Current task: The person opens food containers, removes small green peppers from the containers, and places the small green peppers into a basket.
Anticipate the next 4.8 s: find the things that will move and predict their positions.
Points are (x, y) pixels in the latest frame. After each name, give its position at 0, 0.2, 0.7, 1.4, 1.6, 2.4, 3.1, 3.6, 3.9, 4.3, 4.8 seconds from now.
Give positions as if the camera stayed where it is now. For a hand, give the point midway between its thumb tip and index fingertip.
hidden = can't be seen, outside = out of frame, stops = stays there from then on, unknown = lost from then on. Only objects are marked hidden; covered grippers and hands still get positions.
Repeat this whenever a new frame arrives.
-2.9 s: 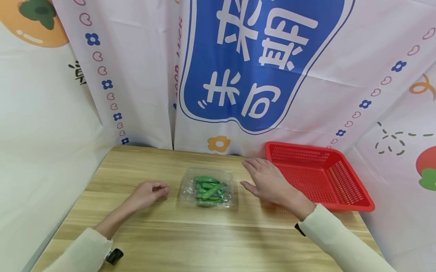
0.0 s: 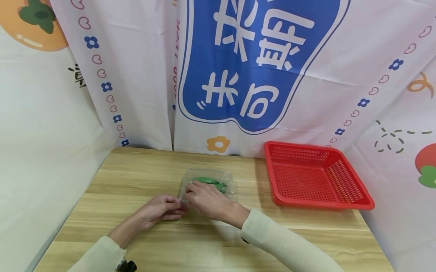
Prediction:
left hand: (178, 205) (177, 205) (177, 204) (178, 204) (178, 204) (178, 204) (178, 203) (179, 203) (179, 202) (178, 202) (167, 185)
right hand: (180, 200) (180, 200) (178, 201) (177, 200) (177, 200) (178, 198) (178, 197) (179, 199) (180, 199) (185, 200) (198, 195)

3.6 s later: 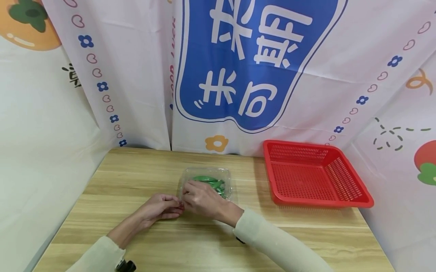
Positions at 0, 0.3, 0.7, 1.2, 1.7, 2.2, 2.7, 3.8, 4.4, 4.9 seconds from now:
left hand: (178, 203) (177, 202) (177, 202) (165, 185) (173, 175) (190, 177) (203, 185) (220, 196) (223, 199) (222, 201)
right hand: (178, 199) (179, 200) (183, 200) (196, 195) (212, 184) (227, 179) (229, 189) (222, 205) stops

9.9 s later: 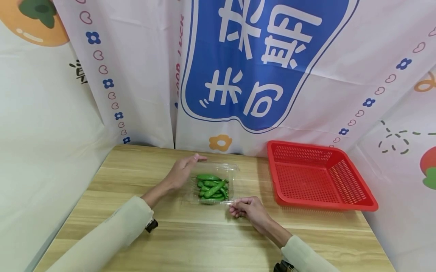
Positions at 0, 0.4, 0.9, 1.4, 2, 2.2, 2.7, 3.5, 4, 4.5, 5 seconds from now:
left hand: (197, 157) (191, 151) (188, 151) (189, 151) (186, 157) (186, 159) (187, 165) (184, 169) (183, 174) unknown
right hand: (225, 206) (225, 206) (225, 207) (226, 209) (225, 211) (225, 212) (225, 214) (233, 207) (230, 200) (219, 193) (213, 193)

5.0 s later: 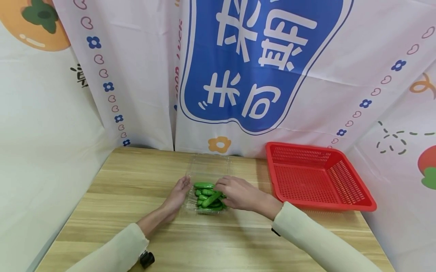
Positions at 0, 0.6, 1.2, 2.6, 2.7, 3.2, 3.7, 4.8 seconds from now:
small green pepper: (213, 198) (212, 199) (211, 201) (210, 191) (211, 190) (219, 177) (235, 163) (267, 141)
right hand: (213, 194) (206, 197) (205, 198) (205, 192) (206, 191) (214, 179) (227, 165) (257, 145)

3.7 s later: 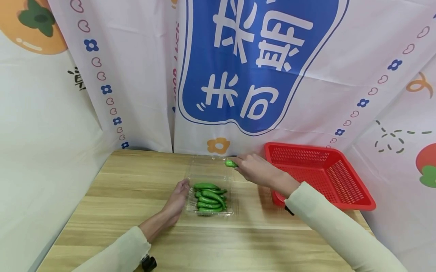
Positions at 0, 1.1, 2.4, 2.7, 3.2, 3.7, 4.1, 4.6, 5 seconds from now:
small green pepper: (234, 164) (266, 142) (289, 156) (288, 160) (286, 168) (281, 173) (279, 175) stops
right hand: (226, 166) (255, 145) (281, 155) (280, 160) (276, 166) (271, 170) (268, 173) stops

